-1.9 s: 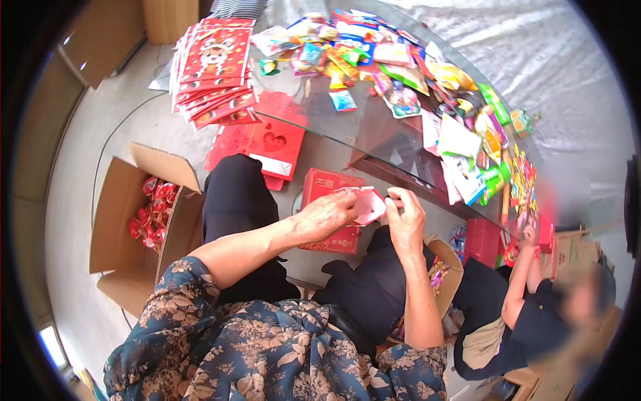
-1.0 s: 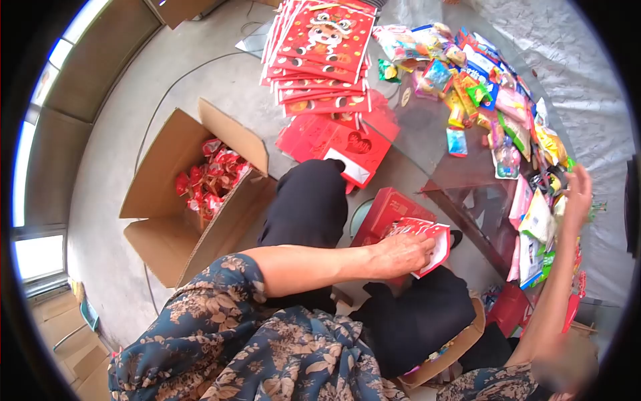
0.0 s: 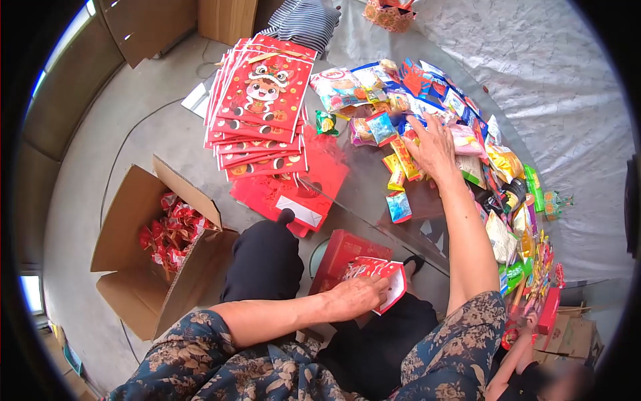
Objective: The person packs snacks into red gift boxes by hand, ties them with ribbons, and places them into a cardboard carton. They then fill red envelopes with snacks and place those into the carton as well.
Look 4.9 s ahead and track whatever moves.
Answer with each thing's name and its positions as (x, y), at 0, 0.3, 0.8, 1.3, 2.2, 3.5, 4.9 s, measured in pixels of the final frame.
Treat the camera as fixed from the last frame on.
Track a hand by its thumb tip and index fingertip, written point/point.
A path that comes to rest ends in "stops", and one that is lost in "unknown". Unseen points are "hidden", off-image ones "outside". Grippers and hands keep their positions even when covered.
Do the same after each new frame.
small red envelope: (379, 281) (379, 283) (379, 280) (377, 278) (378, 292) (359, 308) (357, 310)
blue and white snack pouch: (371, 77) (371, 77) (371, 77) (377, 82) (475, 238) (387, 317) (387, 313)
left hand: (371, 302)/(377, 296) (369, 300)/(377, 295) (369, 299)/(376, 293) (371, 296)/(375, 290) (376, 309)/(374, 300) (388, 321)/(392, 301) (387, 320)/(393, 300)
right hand: (406, 140)/(412, 118) (421, 157)/(425, 136) (374, 86)/(391, 71) (395, 103)/(402, 93) (477, 257)/(477, 238) (404, 321)/(396, 312) (398, 319)/(396, 308)

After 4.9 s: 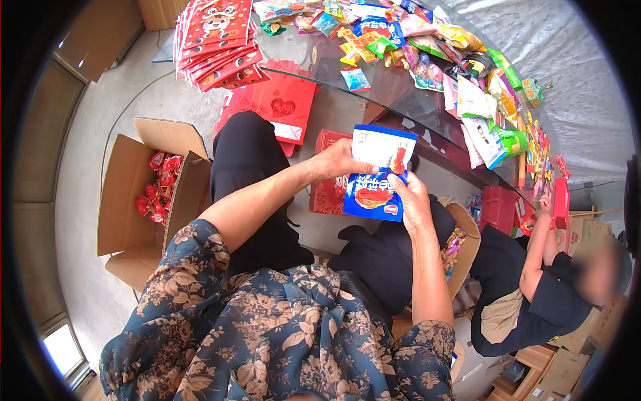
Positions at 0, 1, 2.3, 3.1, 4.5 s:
small red envelope: (346, 172) (343, 181) hidden (359, 174) (356, 174)
blue and white snack pouch: (379, 172) (381, 163) (382, 193) (397, 176) (382, 173)
left hand: (378, 173)/(380, 156) (376, 163)/(380, 149) (364, 192)/(396, 168) (358, 182)/(364, 175) (358, 186)/(364, 181)
right hand: (392, 176)/(387, 167) (399, 174)/(390, 168) (393, 189)/(387, 179) (413, 178)/(407, 170) (380, 180)/(392, 178)

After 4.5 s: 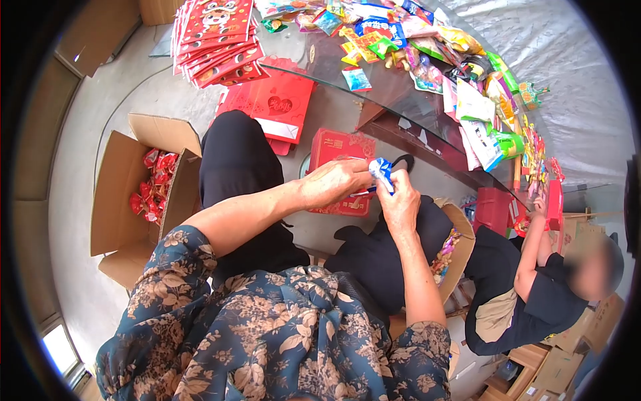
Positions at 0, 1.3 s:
left hand: (358, 187)/(364, 182) (365, 164)/(365, 160)

